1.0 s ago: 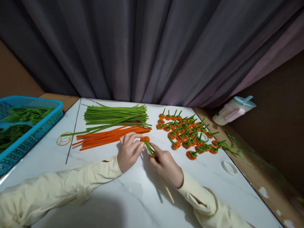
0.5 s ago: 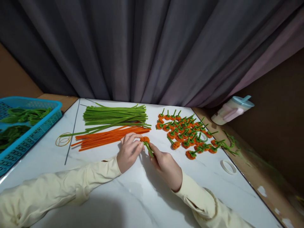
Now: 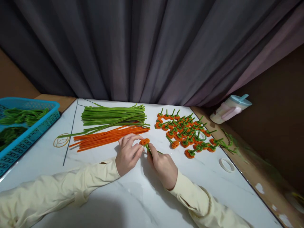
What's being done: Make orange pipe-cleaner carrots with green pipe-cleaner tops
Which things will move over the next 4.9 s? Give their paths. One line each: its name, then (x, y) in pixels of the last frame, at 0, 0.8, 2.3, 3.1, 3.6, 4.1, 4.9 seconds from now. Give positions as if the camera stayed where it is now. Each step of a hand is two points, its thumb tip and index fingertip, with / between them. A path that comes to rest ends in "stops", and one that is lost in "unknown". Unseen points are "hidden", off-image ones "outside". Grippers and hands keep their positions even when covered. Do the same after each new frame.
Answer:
orange pipe-cleaner carrot with green top: (145, 143) (143, 140) (149, 154) (148, 150) (147, 149) (153, 160) (151, 161)
thin wooden stick: hidden (163, 150) hidden (174, 156) (172, 165) stops
left hand: (141, 147)/(143, 150) (140, 140)/(141, 148) (149, 152)/(146, 160) (145, 150)/(146, 157) (142, 147)/(142, 156) (148, 162)/(151, 168) (149, 161)/(148, 167)
right hand: (149, 152)/(148, 144) (155, 149)/(154, 151) (149, 155)/(158, 161) (152, 152)/(156, 158) (156, 160)/(156, 161) (157, 167)/(153, 166) (153, 166)/(151, 169)

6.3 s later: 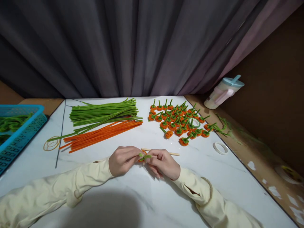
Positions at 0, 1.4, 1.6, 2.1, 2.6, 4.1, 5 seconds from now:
left hand: (139, 156)/(146, 156) (140, 152)/(143, 153) (140, 151)/(143, 153) (139, 148)/(140, 152) (144, 153)/(144, 157) (142, 160)/(147, 152) (143, 155)/(144, 155)
right hand: (145, 159)/(146, 163) (149, 158)/(148, 160) (146, 157)/(147, 160) (145, 157)/(146, 154) (148, 155)/(147, 158) (147, 157)/(150, 156) (148, 159)/(149, 159)

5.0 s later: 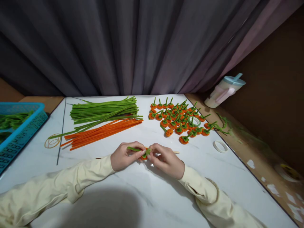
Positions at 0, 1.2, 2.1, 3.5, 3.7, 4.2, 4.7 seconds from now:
orange pipe-cleaner carrot with green top: (144, 155) (146, 153) (147, 157) (145, 156) (149, 151) (149, 145) (148, 150)
left hand: (144, 152)/(145, 153) (145, 150)/(147, 151) (147, 152)/(146, 158) (147, 150)/(147, 153) (148, 146)/(149, 142) (148, 147)/(150, 146) (148, 145)/(146, 145)
right hand: (149, 156)/(149, 157) (150, 151)/(151, 152) (152, 154)/(151, 159) (150, 157)/(149, 161) (154, 150)/(152, 156) (150, 150)/(150, 156) (146, 155)/(150, 163)

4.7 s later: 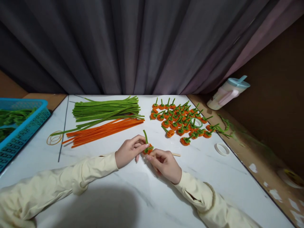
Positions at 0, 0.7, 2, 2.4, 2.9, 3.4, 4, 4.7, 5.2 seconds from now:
orange pipe-cleaner carrot with green top: (149, 150) (149, 153) (147, 154) (148, 154) (146, 149) (144, 148) (143, 149) (141, 148) (140, 148)
thin wooden stick: (163, 152) (163, 152) (163, 152) (156, 150) (170, 151) (183, 152) (174, 145) hidden hidden
left hand: (148, 146)/(147, 145) (148, 155)/(150, 150) (149, 155)/(148, 150) (149, 156)/(147, 151) (148, 152)/(148, 146) (147, 151)/(146, 146) (146, 151)/(146, 146) (144, 150)/(144, 146) (142, 151)/(146, 146)
right hand: (147, 155)/(150, 163) (148, 157)/(152, 148) (162, 153)/(154, 153) (161, 154)/(153, 154) (158, 150)/(154, 141) (182, 154)/(163, 145) (165, 147)/(150, 143) (160, 152)/(146, 143) (160, 155)/(145, 146)

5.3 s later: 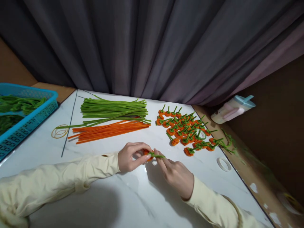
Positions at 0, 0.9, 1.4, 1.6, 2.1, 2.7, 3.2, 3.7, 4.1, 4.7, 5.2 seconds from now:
left hand: (149, 156)/(153, 153) (149, 156)/(153, 155) (149, 157)/(155, 154) (149, 156)/(155, 154) (151, 166)/(158, 153) (151, 161)/(156, 154) (150, 160)/(153, 158) (148, 152)/(152, 151) (150, 147)/(149, 148) (154, 157)/(151, 156) (152, 154)/(151, 153)
right hand: (166, 164)/(152, 153) (155, 158)/(153, 165) (155, 155)/(157, 172) (155, 154)/(156, 173) (157, 156)/(159, 172) (156, 157)/(160, 172) (155, 161)/(155, 169) (159, 154)/(159, 155) (162, 151)/(161, 148) (156, 157)/(155, 160) (155, 157)/(156, 158)

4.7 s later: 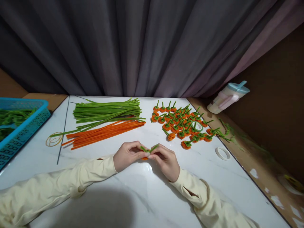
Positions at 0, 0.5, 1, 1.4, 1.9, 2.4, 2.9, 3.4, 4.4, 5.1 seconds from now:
orange pipe-cleaner carrot with green top: (146, 155) (147, 152) (146, 150) (146, 154) (146, 154) (148, 152) (145, 156) (144, 156) (144, 167) (142, 169)
left hand: (149, 154)/(146, 153) (146, 151)/(146, 150) (143, 152)/(148, 151) (146, 152)/(146, 150) (147, 152)/(147, 151) (145, 155)/(150, 155) (149, 151)/(147, 150) (148, 145)/(148, 148) (149, 157)/(143, 160) (150, 158)/(147, 161)
right hand: (150, 154)/(150, 157) (149, 153)/(151, 154) (148, 154)/(147, 154) (151, 155)/(149, 153) (152, 154)/(149, 154) (150, 155)/(150, 156) (150, 155)/(149, 158) (147, 159)/(150, 162) (147, 165)/(148, 166) (148, 165)/(148, 169)

